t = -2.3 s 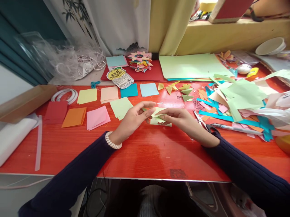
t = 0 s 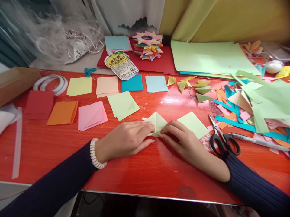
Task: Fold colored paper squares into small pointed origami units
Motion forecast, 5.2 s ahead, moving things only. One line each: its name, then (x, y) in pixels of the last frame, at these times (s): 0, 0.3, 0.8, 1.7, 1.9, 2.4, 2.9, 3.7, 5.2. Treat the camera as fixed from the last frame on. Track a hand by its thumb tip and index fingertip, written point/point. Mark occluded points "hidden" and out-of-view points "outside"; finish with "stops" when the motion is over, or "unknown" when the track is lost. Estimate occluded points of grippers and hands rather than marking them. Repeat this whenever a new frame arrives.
light green creased origami paper: (156, 125) (157, 124) (157, 124) (152, 136) (152, 136) (152, 135) (152, 132) (152, 131) (156, 137)
left hand: (153, 141)/(152, 133) (151, 140)/(156, 134) (150, 139)/(155, 134) (149, 141)/(144, 137) (147, 143)/(146, 138) (141, 147)/(148, 138) (139, 146)/(149, 141) (140, 146)/(151, 144) (142, 146)/(151, 143)
right hand: (162, 134)/(162, 136) (162, 133)/(163, 136) (161, 133)/(164, 131) (162, 155)/(153, 149) (163, 151)/(153, 144) (160, 150)/(153, 147) (156, 143)/(157, 142) (156, 139)/(159, 141) (170, 154)/(158, 150)

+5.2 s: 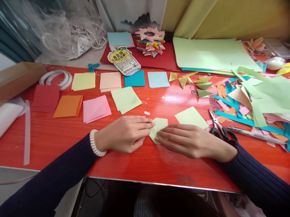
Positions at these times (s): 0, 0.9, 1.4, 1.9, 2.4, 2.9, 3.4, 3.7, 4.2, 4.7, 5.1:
left hand: (145, 136)/(153, 134) (149, 135)/(152, 134) (147, 139)/(155, 136) (146, 141)/(156, 140) (146, 141)/(160, 138) (145, 140)/(155, 140) (143, 134)/(148, 130) (148, 138)/(151, 131) (149, 139)/(150, 132) (148, 140)/(148, 136) (146, 138)/(148, 136)
right hand: (171, 144)/(159, 140) (165, 137)/(161, 137) (165, 136)/(162, 137) (162, 132)/(161, 134) (161, 131)/(162, 128) (166, 127)/(159, 122) (165, 143)/(159, 138) (165, 143)/(156, 134) (165, 140)/(157, 133) (165, 140)/(159, 137) (158, 134)/(157, 133)

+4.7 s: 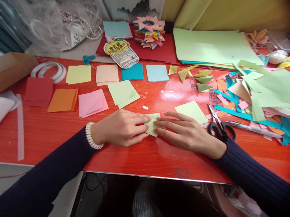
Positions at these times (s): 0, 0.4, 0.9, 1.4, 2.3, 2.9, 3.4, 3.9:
light green creased origami paper: (152, 124) (152, 123) (152, 122) (152, 120) (154, 121) (155, 120) (157, 117) (156, 114)
left hand: (146, 134)/(147, 130) (144, 132)/(146, 131) (145, 133)/(149, 131) (151, 134)/(151, 128) (147, 130)/(151, 129) (151, 131)/(154, 123) (148, 124)/(154, 121) (156, 115)/(155, 111)
right hand: (164, 134)/(157, 131) (157, 128)/(156, 127) (155, 125)/(158, 127) (157, 123)/(159, 126) (156, 129)/(155, 128) (161, 129)/(158, 124) (165, 124)/(158, 123) (163, 116)/(160, 117)

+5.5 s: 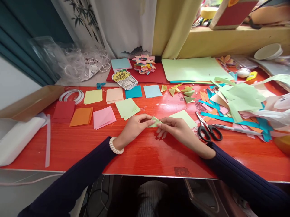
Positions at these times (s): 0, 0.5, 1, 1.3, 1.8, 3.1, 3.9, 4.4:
left hand: (156, 120)/(156, 123) (156, 121)/(155, 124) (157, 121)/(154, 125) (155, 119)/(151, 124) (157, 126)/(149, 131) (156, 128)/(151, 133) (154, 124)/(157, 116) (153, 123)/(156, 117)
right hand: (158, 123)/(155, 127) (158, 124)/(156, 128) (157, 125)/(157, 130) (159, 124)/(160, 130) (159, 124)/(161, 131) (159, 124)/(160, 131) (161, 123)/(159, 118) (162, 122)/(160, 117)

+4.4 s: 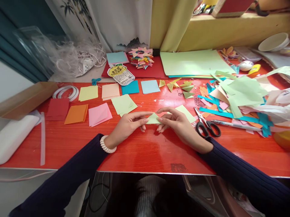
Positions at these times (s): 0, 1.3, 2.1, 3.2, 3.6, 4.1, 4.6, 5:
light green creased origami paper: (153, 119) (153, 119) (153, 120) (149, 122) (150, 124) (150, 127) (149, 122) (154, 122)
left hand: (150, 120)/(153, 113) (153, 120)/(152, 125) (153, 121)/(150, 127) (154, 124)/(148, 128) (154, 123)/(150, 125) (154, 122)/(149, 129) (148, 122)/(147, 124) (154, 126)/(152, 125)
right hand: (159, 119)/(157, 113) (155, 119)/(152, 122) (154, 120)/(155, 125) (151, 127)/(150, 130) (151, 128)/(152, 136) (149, 130)/(149, 140) (156, 117)/(151, 135) (153, 123)/(152, 130)

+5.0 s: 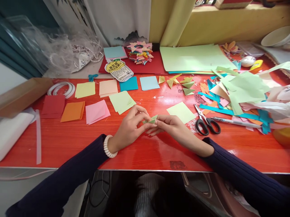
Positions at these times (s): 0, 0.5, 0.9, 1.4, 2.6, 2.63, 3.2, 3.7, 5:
light green creased origami paper: (153, 120) (152, 117) (150, 109) (143, 108) (150, 116) (150, 116) (152, 120) (152, 117) (150, 118)
left hand: (154, 124)/(151, 122) (150, 116)/(150, 118) (149, 120)/(150, 120) (142, 112)/(143, 100) (152, 117)/(152, 116) (152, 117)/(153, 116) (146, 119)/(155, 115) (150, 115)/(150, 120) (147, 112)/(146, 118)
right hand: (152, 120)/(151, 128) (150, 121)/(150, 124) (154, 119)/(152, 110) (156, 117)/(153, 113) (151, 120)/(152, 126) (151, 120)/(152, 127) (156, 115)/(154, 123) (152, 120)/(151, 122) (151, 124)/(151, 129)

